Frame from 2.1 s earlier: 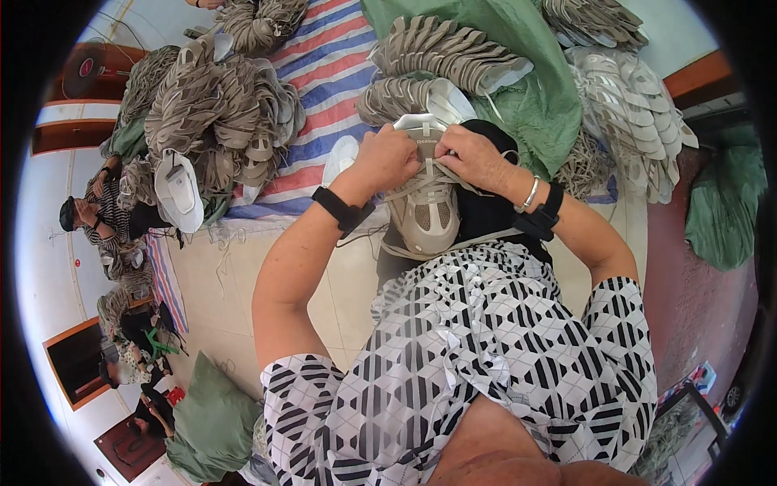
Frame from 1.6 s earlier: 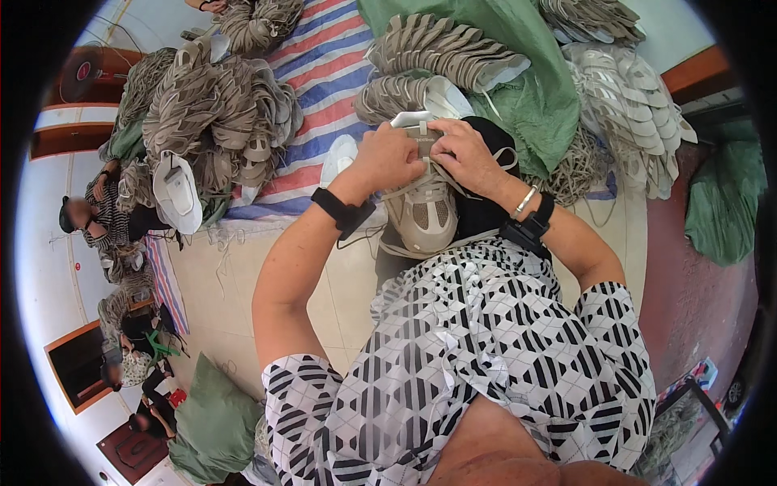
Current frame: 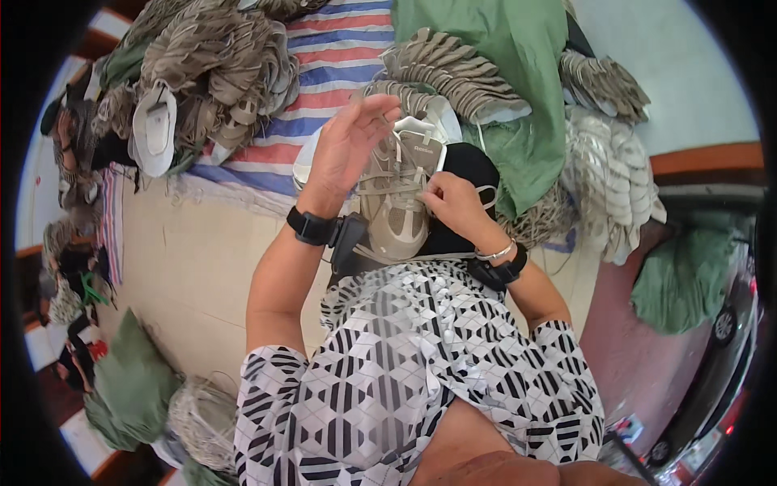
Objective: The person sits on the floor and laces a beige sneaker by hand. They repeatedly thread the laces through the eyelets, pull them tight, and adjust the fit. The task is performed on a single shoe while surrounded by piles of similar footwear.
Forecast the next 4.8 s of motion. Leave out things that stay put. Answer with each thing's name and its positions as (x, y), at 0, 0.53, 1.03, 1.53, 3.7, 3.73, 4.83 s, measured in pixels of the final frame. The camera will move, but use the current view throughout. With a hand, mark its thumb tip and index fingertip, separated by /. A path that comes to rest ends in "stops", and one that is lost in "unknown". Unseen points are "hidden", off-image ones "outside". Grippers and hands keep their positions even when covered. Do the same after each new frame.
beige shoelace: (398, 180) (409, 182) (409, 173) (424, 182) (419, 182) (420, 181) (414, 173)
left hand: (351, 101)/(380, 99) (386, 98)/(410, 97) (233, 133)/(247, 132) (411, 191)/(404, 178) (285, 99)/(282, 94) (283, 102)/(280, 96) (270, 118)/(268, 115)
right hand: (426, 194)/(434, 193) (453, 155)/(455, 178) (609, 193)/(602, 202) (444, 181)/(447, 174) (440, 212)/(447, 214) (440, 221)/(446, 223) (459, 159)/(457, 156)

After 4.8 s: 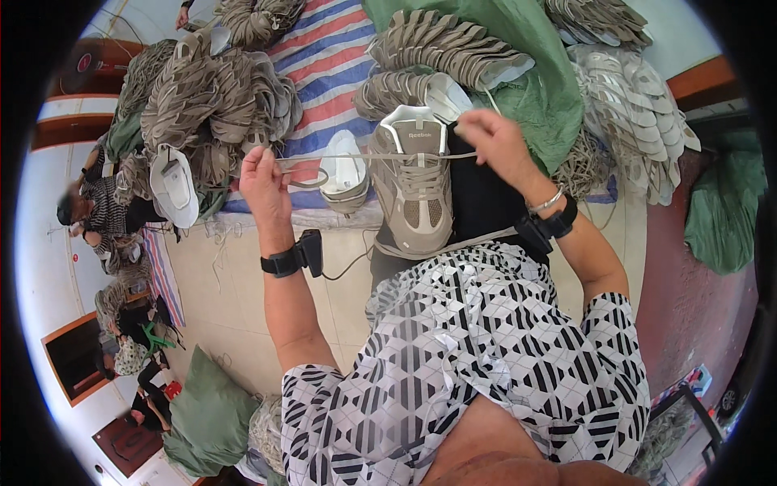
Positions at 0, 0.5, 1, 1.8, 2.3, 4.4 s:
beige shoelace: (420, 163) (423, 166) (422, 173) (422, 175) (421, 179) (437, 162)
left hand: (267, 151)/(264, 148) (333, 166)/(333, 153) (387, 165)/(390, 165) (402, 163)/(393, 165) (381, 168)/(392, 153) (394, 158)/(403, 144)
right hand: (461, 136)/(459, 133) (540, 146)/(539, 140) (456, 162)/(455, 162) stops

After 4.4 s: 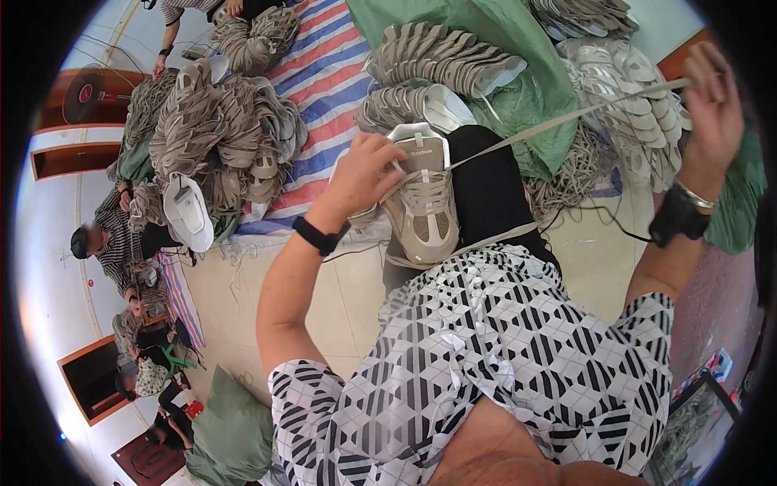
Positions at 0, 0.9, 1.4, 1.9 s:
beige shoelace: (435, 176) (417, 197) (427, 187) (430, 174)
left hand: (396, 174)/(404, 160) (389, 188)/(387, 173) (414, 182)/(402, 177) (403, 169)/(397, 160)

